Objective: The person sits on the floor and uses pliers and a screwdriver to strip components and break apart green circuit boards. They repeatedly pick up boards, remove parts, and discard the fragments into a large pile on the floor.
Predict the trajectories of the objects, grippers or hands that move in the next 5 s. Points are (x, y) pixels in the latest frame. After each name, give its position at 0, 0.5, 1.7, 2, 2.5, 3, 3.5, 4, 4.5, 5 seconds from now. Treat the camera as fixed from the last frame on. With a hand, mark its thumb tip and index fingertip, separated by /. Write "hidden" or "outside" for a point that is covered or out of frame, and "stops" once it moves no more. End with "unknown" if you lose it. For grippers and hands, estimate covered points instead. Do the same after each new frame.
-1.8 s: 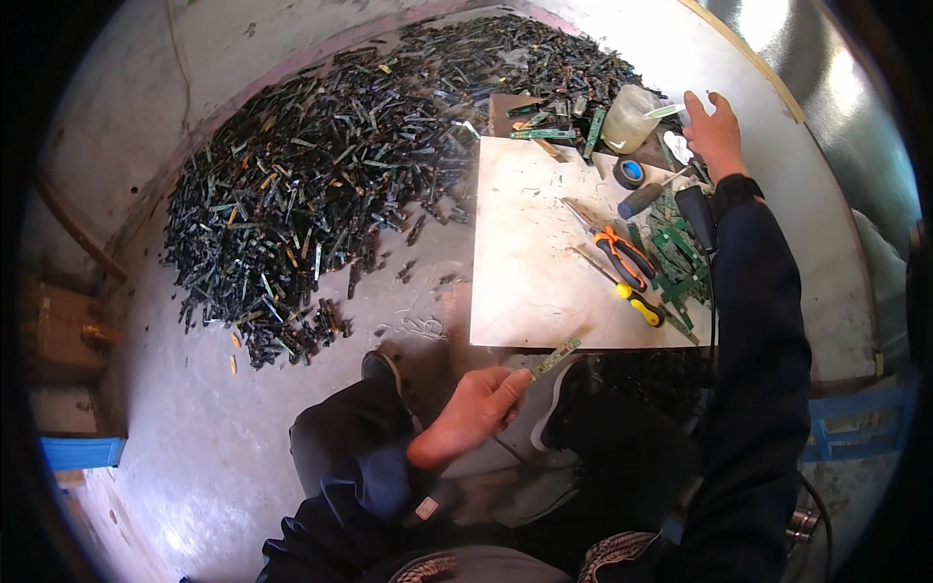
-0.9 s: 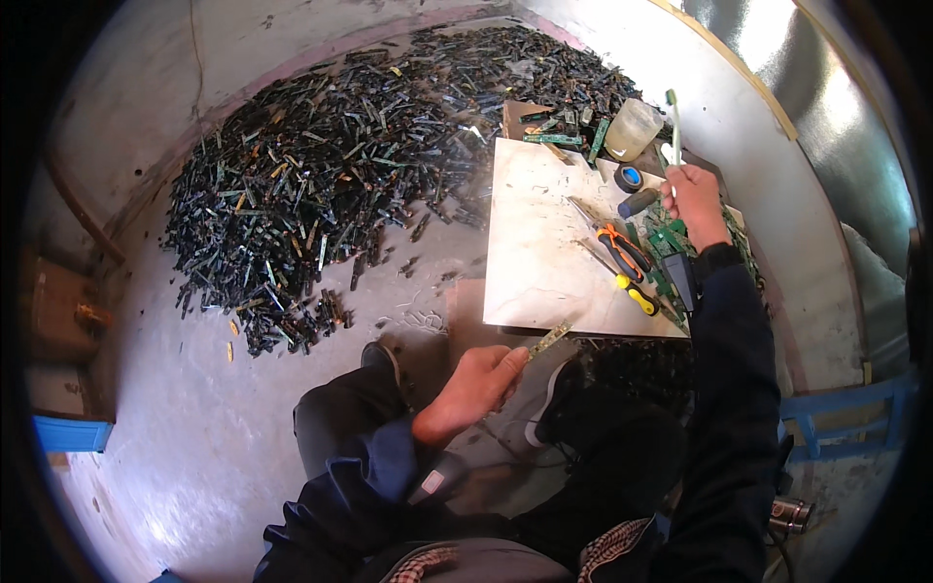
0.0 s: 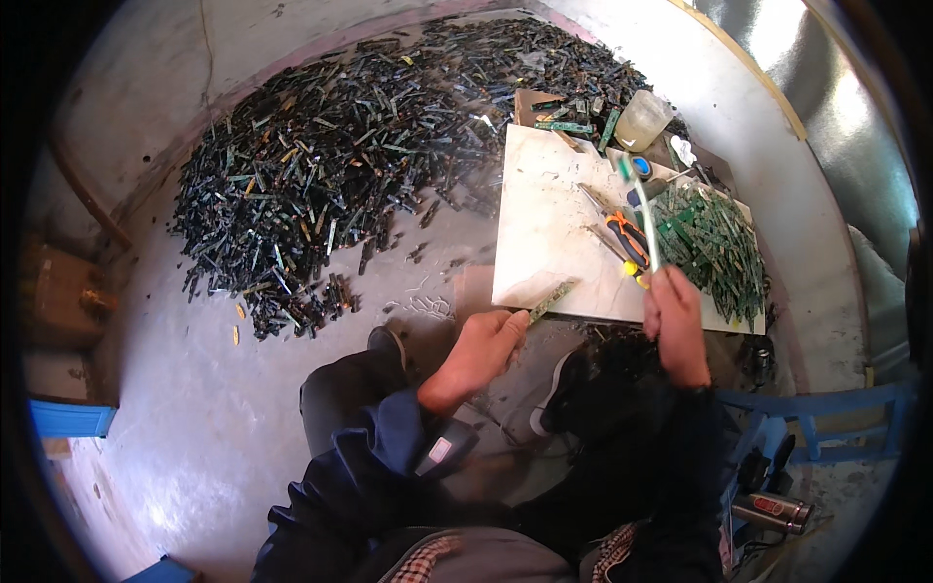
pale green toothbrush: (647, 222) (572, 317) (569, 326) (573, 321) (587, 316) (565, 333) (577, 320) (604, 310) (584, 322) (578, 326)
left hand: (526, 313)/(521, 348) (523, 304)/(518, 338) (516, 307)/(515, 334) (516, 306)/(514, 333) (512, 303)/(518, 330) (513, 302)/(515, 326) (519, 301)/(518, 325) (525, 315)/(522, 339) stops
right hand: (658, 274)/(646, 284) (606, 353)/(600, 346) (604, 355)/(601, 358) (614, 348)/(611, 353) (615, 347)/(606, 350) (601, 364)/(596, 371) (614, 346)/(605, 354) (636, 346)/(626, 350) (625, 348)/(621, 356) (613, 354)/(608, 361)

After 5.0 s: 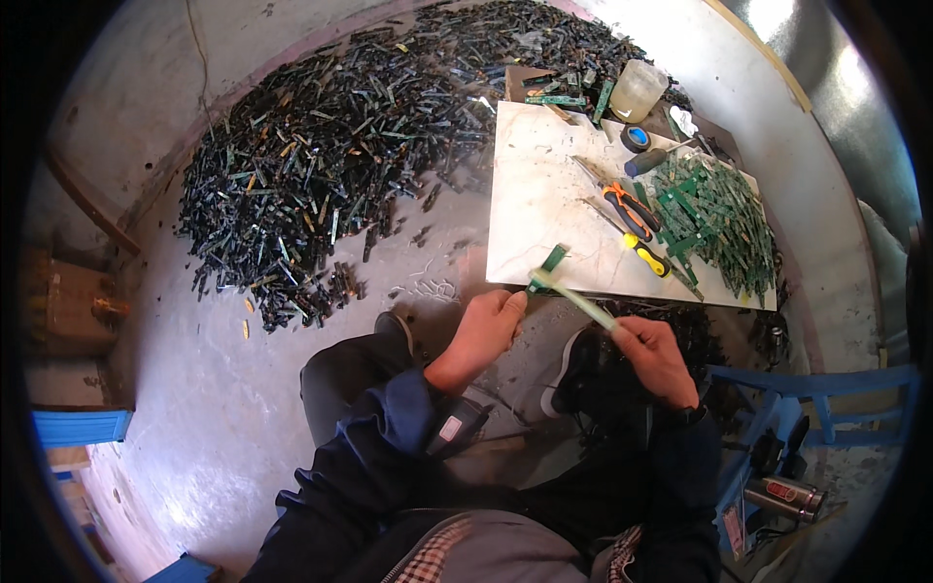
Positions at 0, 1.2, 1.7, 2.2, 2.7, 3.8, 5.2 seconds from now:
pale green toothbrush: (580, 302) (548, 252) (537, 261) (532, 303) (530, 279) (560, 303) (585, 301)
narrow green circuit board: (542, 273) (553, 301) (556, 293) (548, 322) (553, 315) (554, 280) (536, 269)
left hand: (524, 295)/(520, 321) (545, 311)/(546, 333) (550, 320)/(544, 345) (536, 313)/(533, 340) (532, 305)/(530, 337) (525, 293)/(527, 320) (512, 281)/(519, 307)
right hand: (617, 331)/(613, 338) (559, 303)/(556, 304) (569, 300)/(565, 295) (573, 326)/(567, 323) (573, 305)/(569, 297) (593, 334)/(589, 354) (615, 328)/(608, 344)

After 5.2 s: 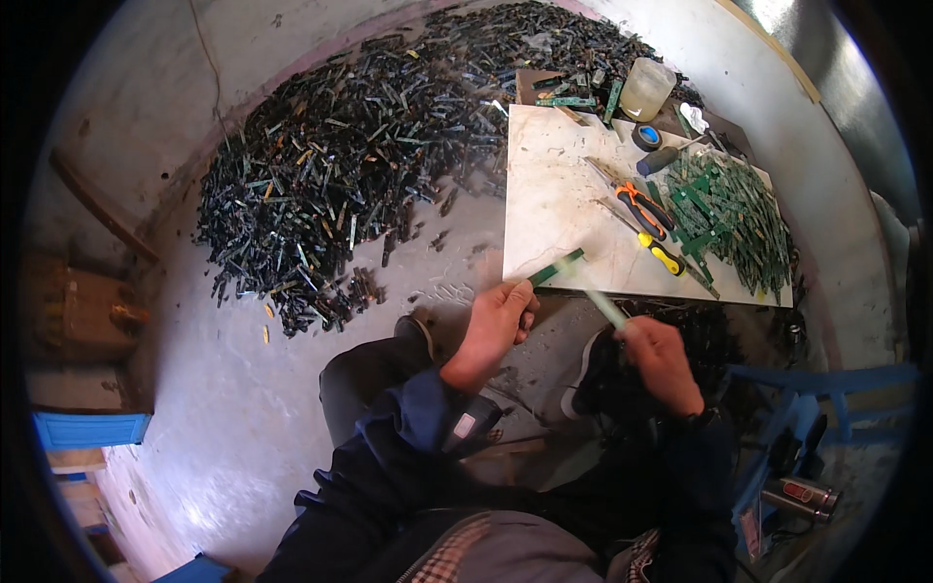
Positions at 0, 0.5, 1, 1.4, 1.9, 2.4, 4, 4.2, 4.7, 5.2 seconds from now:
pale green toothbrush: (601, 300) (598, 294) (583, 301) (615, 293) (609, 287) (597, 293) (632, 276) (631, 272) (624, 279) (707, 196)
right hand: (631, 326)/(625, 343) (625, 324)/(622, 339) (612, 332)/(611, 353) (636, 322)/(629, 336) (634, 316)/(630, 336) (627, 321)/(625, 341) (658, 306)/(651, 322) (648, 312)/(642, 325) (645, 314)/(643, 330) (719, 243)/(711, 230)

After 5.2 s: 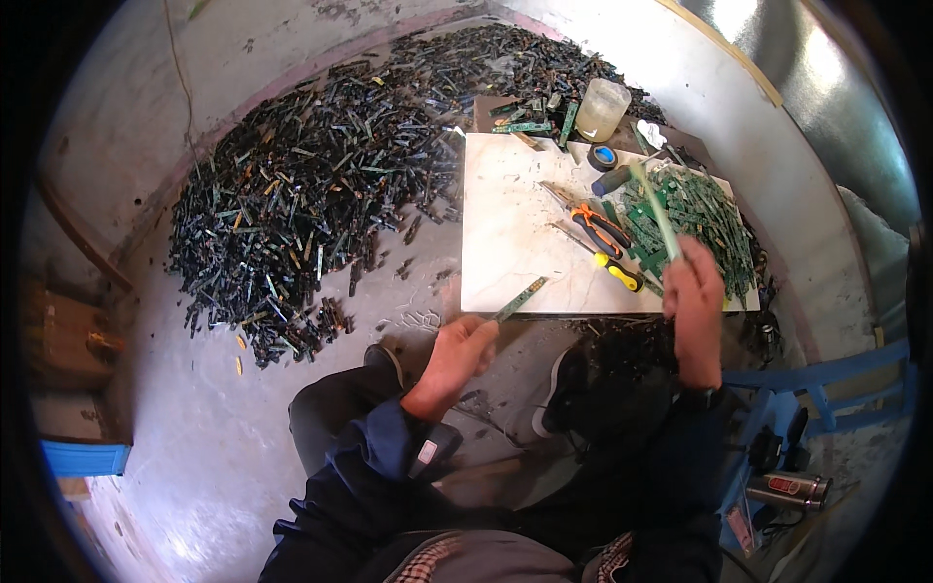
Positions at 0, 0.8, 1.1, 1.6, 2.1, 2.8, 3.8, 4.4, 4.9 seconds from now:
pale green toothbrush: (660, 216) (621, 101) stops
narrow green circuit board: (519, 300) (527, 309) (546, 327) (556, 341) (558, 355) hidden hidden hidden hidden
left hand: (494, 324)/(496, 338) (498, 335)/(502, 348) (511, 352)/(512, 363) (526, 366)/(521, 380) (529, 367)/(528, 379) (517, 367)/(508, 376) (303, 368)/(309, 378) (342, 343)/(343, 352) (346, 335)/(346, 350)
right hand: (676, 260)/(668, 248) (668, 140)/(659, 149) (589, 289)/(578, 305) (590, 335)/(580, 349) (591, 342)/(590, 353) (723, 259)/(717, 252) (586, 377)/(584, 378) (536, 413)/(538, 414) (533, 402)/(536, 406)

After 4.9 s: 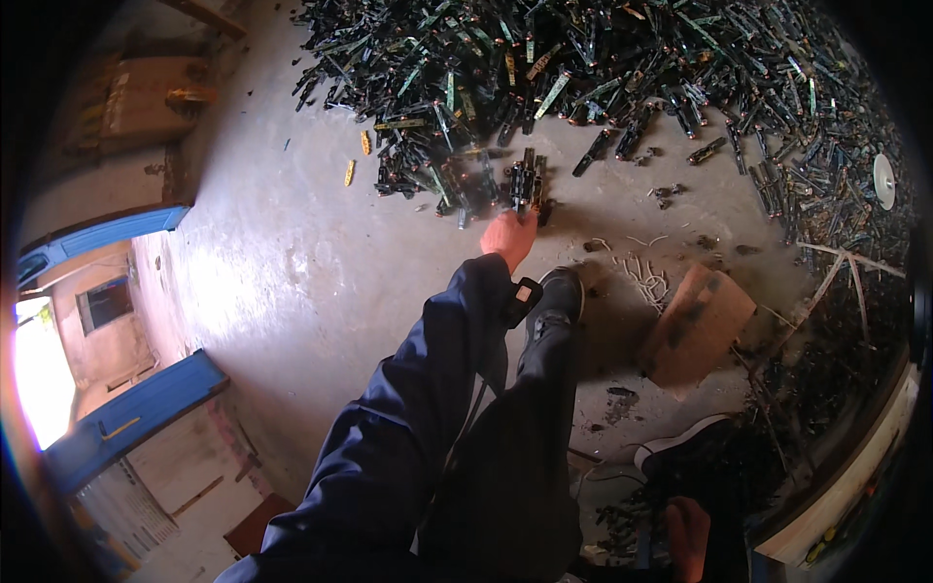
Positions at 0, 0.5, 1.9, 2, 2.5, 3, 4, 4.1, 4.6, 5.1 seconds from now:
dark circuit board with components: (525, 189) (534, 188) (539, 226) (538, 226) (529, 229) (630, 195) outside outside (635, 577) (625, 571)
left hand: (532, 213)/(517, 226) (541, 205)/(524, 209) (542, 247)/(526, 257) (543, 246)/(526, 257) (548, 247)/(535, 257) (640, 245)/(593, 242) outside/(599, 582) outside/(597, 579) (620, 580)/(594, 563) (623, 580)/(597, 558)
right hand: (676, 507)/(671, 501) (682, 504)/(679, 496) (673, 513)/(673, 502) (669, 516)/(671, 504) (659, 534)/(663, 518) (649, 537)/(657, 523) outside outside outside/(662, 574) (643, 577)/(637, 563)

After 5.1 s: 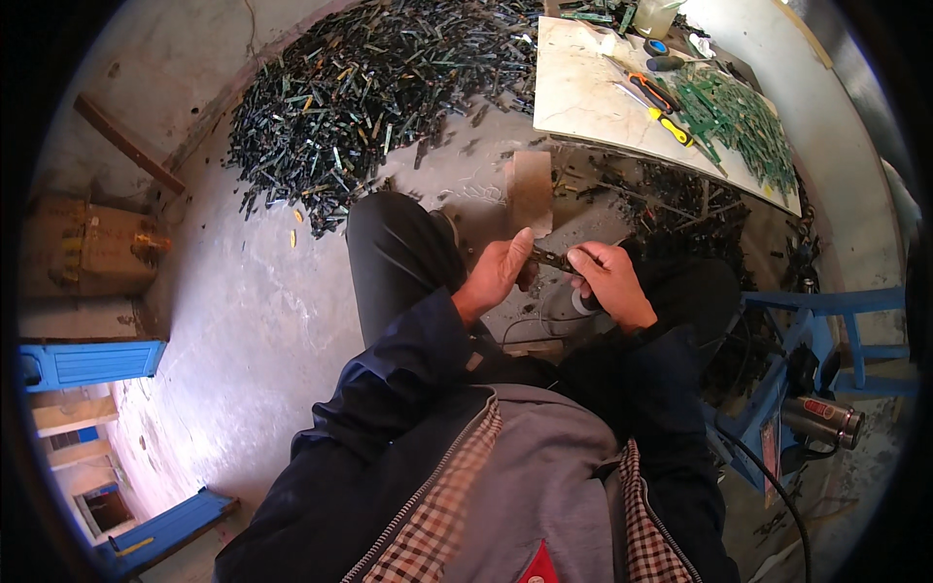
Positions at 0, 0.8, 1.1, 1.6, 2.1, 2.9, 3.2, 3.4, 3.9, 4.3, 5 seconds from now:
dark circuit board with components: (551, 259) (555, 254) (554, 256) (557, 253) (570, 247) (553, 253) (552, 253) (553, 254) (551, 249) (551, 248) (548, 242)
left hand: (527, 233)/(529, 277) (522, 224)/(530, 277) (528, 233)/(535, 271) (528, 235)/(539, 273) (538, 244)/(549, 285) (541, 242)/(553, 278) (542, 244)/(553, 280) (542, 244)/(554, 281) (540, 241)/(555, 280) (540, 240)/(556, 279) (531, 238)/(547, 278)
right hand: (573, 255)/(566, 264) (615, 230)/(604, 227) (582, 266)/(572, 270) (587, 250)/(581, 249) (591, 234)/(583, 237) (573, 245)/(556, 240) (564, 247)/(550, 240) (563, 246)/(551, 242) (558, 245)/(550, 241) (558, 247)/(548, 239) (656, 178)/(661, 173)

